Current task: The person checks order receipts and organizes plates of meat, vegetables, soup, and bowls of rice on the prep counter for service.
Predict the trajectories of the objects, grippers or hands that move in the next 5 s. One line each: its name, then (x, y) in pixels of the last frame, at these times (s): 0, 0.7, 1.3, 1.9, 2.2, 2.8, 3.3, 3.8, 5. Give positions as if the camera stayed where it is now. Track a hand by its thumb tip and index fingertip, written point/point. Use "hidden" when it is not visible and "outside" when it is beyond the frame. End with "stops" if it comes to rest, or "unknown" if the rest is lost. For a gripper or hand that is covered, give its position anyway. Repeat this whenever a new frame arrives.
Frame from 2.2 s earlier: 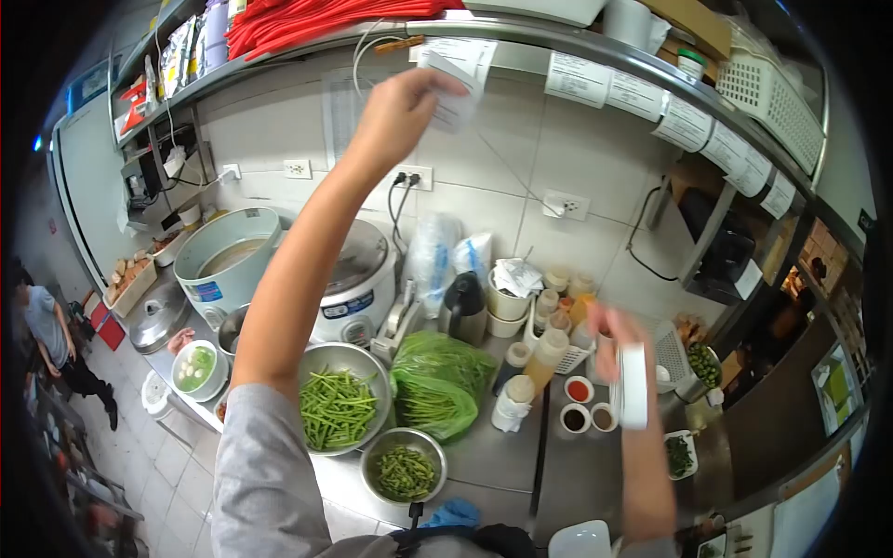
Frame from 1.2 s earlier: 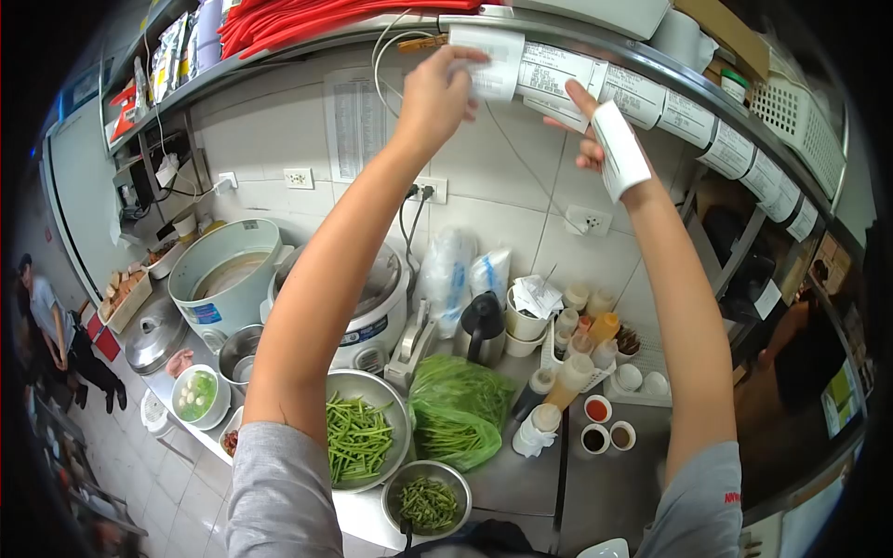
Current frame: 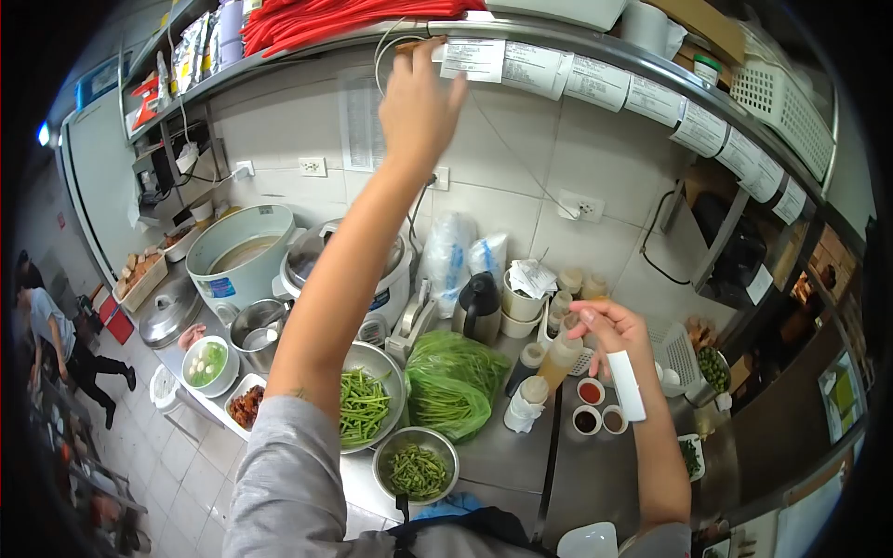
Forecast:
white order receipt: (627, 385) (222, 447) (100, 478) hidden hidden hidden hidden hidden hidden
left hand: (467, 85)/(449, 62) (222, 458)/(219, 442) (103, 502)/(105, 497) unknown
right hand: (590, 309)/(574, 304) (226, 407)/(216, 396) (101, 473)/(103, 478) unknown

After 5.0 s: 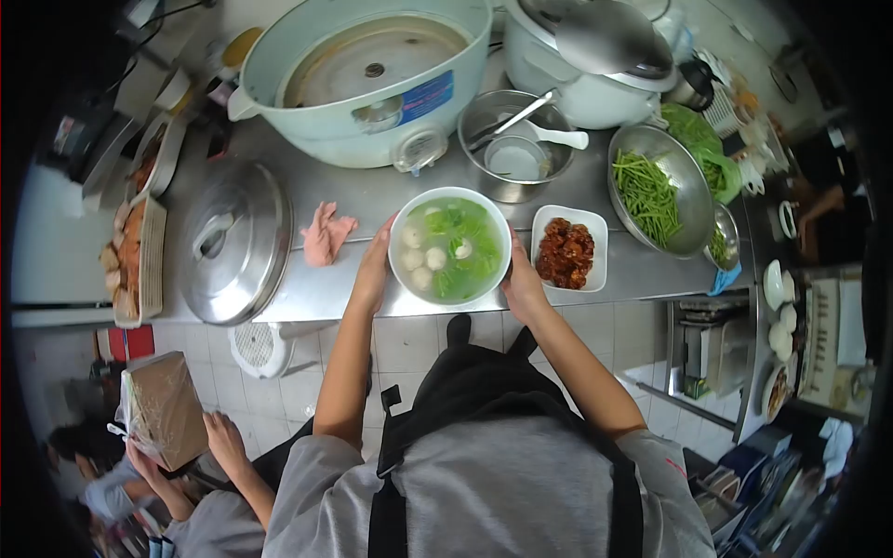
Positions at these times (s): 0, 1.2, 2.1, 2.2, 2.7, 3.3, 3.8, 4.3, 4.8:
square white dish of glazed meat: (568, 250) (568, 250) (683, 304) (708, 310) (769, 243) (770, 241) (770, 241) (770, 241) (813, 281)
blue cleaning cloth: (724, 279) (724, 279) (724, 279) (724, 279) (743, 285) (760, 282) (750, 252) stops
left hand: (386, 229)/(401, 216) (458, 265)/(467, 268) (662, 309)/(652, 292) (690, 310)/(680, 295) (760, 237)/(753, 231) (764, 281)/(760, 276) (762, 217)/(761, 208) (753, 225)/(749, 225) (802, 264)/(798, 266)
right hand: (517, 238)/(504, 224) (535, 316)/(517, 309) (741, 371)/(734, 364) (747, 356)/(742, 348) (749, 294)/(746, 291) (779, 282)/(775, 272) (810, 322)/(810, 316) (807, 338)/(807, 338) (807, 355)/(805, 351)

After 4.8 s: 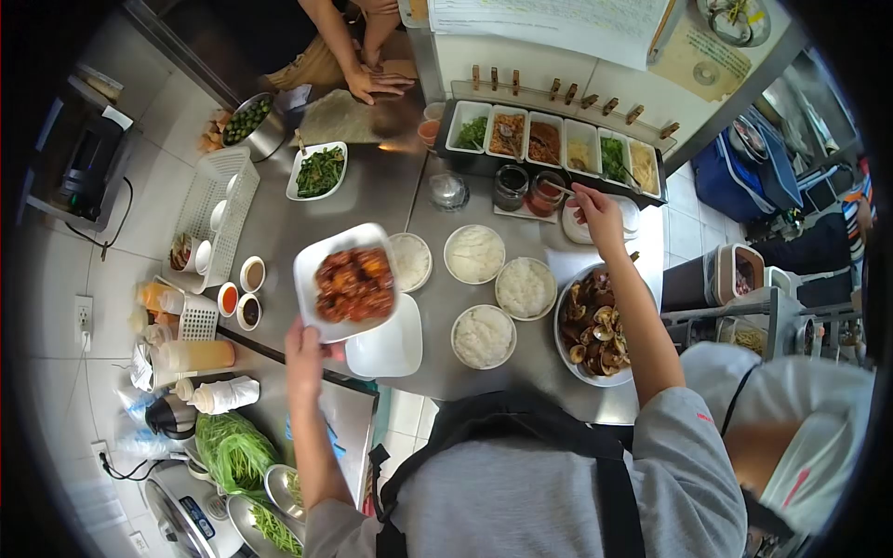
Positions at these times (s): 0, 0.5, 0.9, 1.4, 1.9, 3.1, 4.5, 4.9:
square white dish of glazed meat: (347, 283) (506, 252) (514, 241) (526, 221) (495, 213) (497, 174) (306, 249) (306, 249)
small metal spoon: (561, 188) (552, 192) (571, 180) (586, 231) (564, 189) (544, 166) hidden hidden
white dish of leafy greens: (318, 172) (318, 172) (318, 172) (318, 172) (318, 172) (318, 172) (332, 145) (333, 135)
left hand: (314, 326)/(326, 314) (459, 276)/(471, 265) (475, 263)/(484, 253) (485, 243)/(492, 238) (449, 239)/(463, 231) (460, 192)/(467, 190) (313, 296)/(310, 288) (303, 289)/(301, 286)
right hand: (579, 192)/(572, 187) (565, 182)/(560, 183) (607, 182)/(592, 181) (613, 245)/(602, 235) (574, 181)/(571, 173) (577, 185)/(563, 162) (340, 160)/(339, 161) (347, 171)/(353, 173)

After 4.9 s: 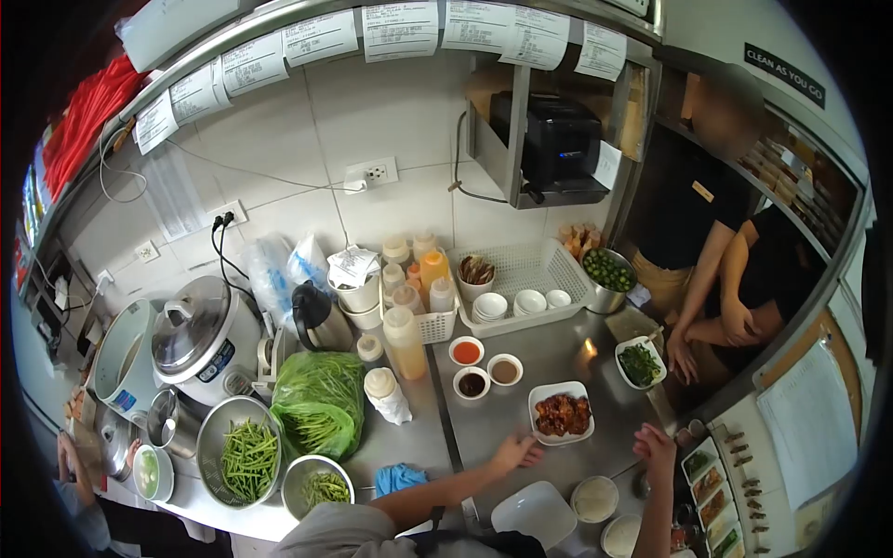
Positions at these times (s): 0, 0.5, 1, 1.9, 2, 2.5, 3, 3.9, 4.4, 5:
square white dish of glazed meat: (561, 413) (561, 413) (561, 413) (561, 413) (561, 413) (562, 412) (572, 409) (502, 424) (474, 454) (474, 453)
blue cleaning cloth: (399, 480) (398, 478) (397, 487) (393, 478) (393, 478) (393, 478) (393, 478) (466, 483) (525, 451) (518, 453)
wooden clothespin: hidden hidden hidden (665, 453) (622, 409) (583, 375) (583, 375) (495, 373) (467, 412) (466, 410)
left hand: (532, 435)/(525, 425) (405, 497)/(407, 487) (411, 488)/(411, 488) (508, 458)/(511, 446) (524, 451)/(524, 435) (538, 430)/(538, 421) (541, 413)/(536, 412) (461, 437)/(469, 423) (443, 469)/(447, 450) (444, 468)/(445, 449)
right hand: (652, 427)/(648, 428) (749, 489)/(737, 493) unknown

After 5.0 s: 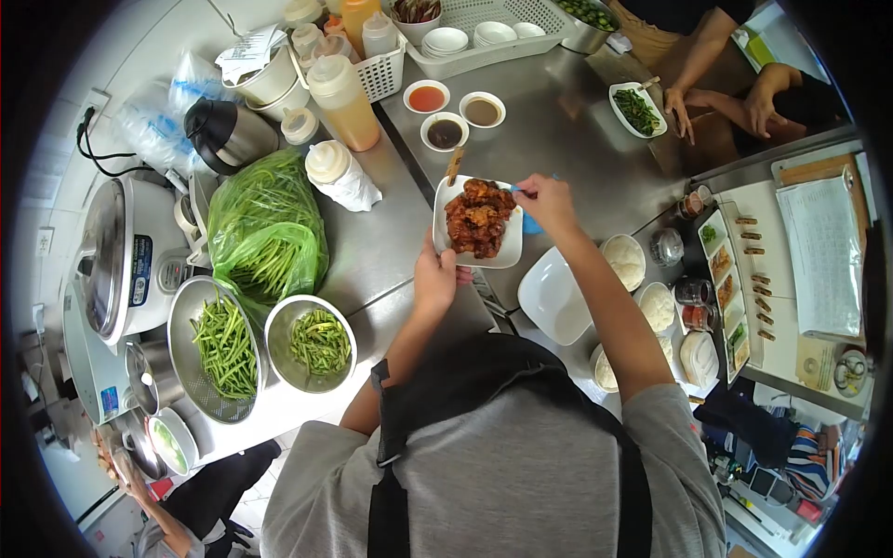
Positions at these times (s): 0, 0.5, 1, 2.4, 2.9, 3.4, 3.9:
square white dish of glazed meat: (477, 220) (475, 218) (477, 216) (553, 144) (592, 132) stops
blue cleaning cloth: (529, 212) (536, 208) (537, 207) (469, 263) (479, 255) stops
wooden clothespin: (455, 165) (443, 167) (449, 165) (536, 87) (600, 91) stops
empty square white bowl: (557, 296) (557, 296) (557, 296) (557, 296) (557, 296) (566, 294) (587, 240)
small bowl of white rice: (622, 261) (622, 261) (622, 261) (622, 261) (622, 261) (636, 232) (639, 181)
left hand: (445, 251)/(437, 225) (452, 256)/(441, 229) (455, 257)/(435, 226) (512, 154)/(514, 155) (563, 130)/(536, 110) (549, 278)/(551, 244) (560, 229)/(569, 205)
right hand: (517, 193)/(520, 186) (534, 219)/(542, 212) (515, 211)/(526, 204) (466, 256)/(475, 241) (637, 294)/(645, 234) (642, 262)/(652, 206) (634, 205)/(675, 171)

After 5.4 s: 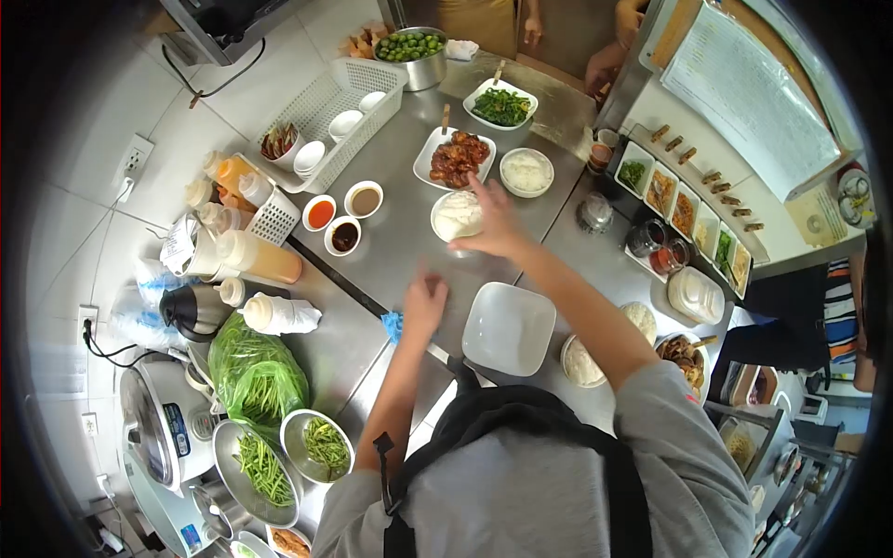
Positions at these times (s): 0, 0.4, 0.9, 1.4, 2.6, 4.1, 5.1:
blue cleaning cloth: (393, 325) (393, 325) (393, 325) (393, 325) (393, 325) (393, 325) (588, 409)
small bowl of white rice: (638, 322) (628, 330) (626, 304) (491, 228) (489, 219) stops
small bowl of white rice: (583, 361) (583, 361) (592, 359) (589, 358) (450, 286) (440, 268) (440, 268)
left hand: (444, 281)/(423, 258) (457, 251)/(431, 234) (572, 402)/(606, 344) (575, 381)/(581, 331) (471, 307)/(456, 251) (547, 317)/(545, 294) (484, 192)/(497, 180)
right hand: (467, 247)/(475, 181) (635, 360)/(626, 293) (625, 326)/(621, 260) (492, 256)/(486, 192) (526, 185)/(527, 182) (737, 335)/(727, 337) (599, 425)/(603, 408)

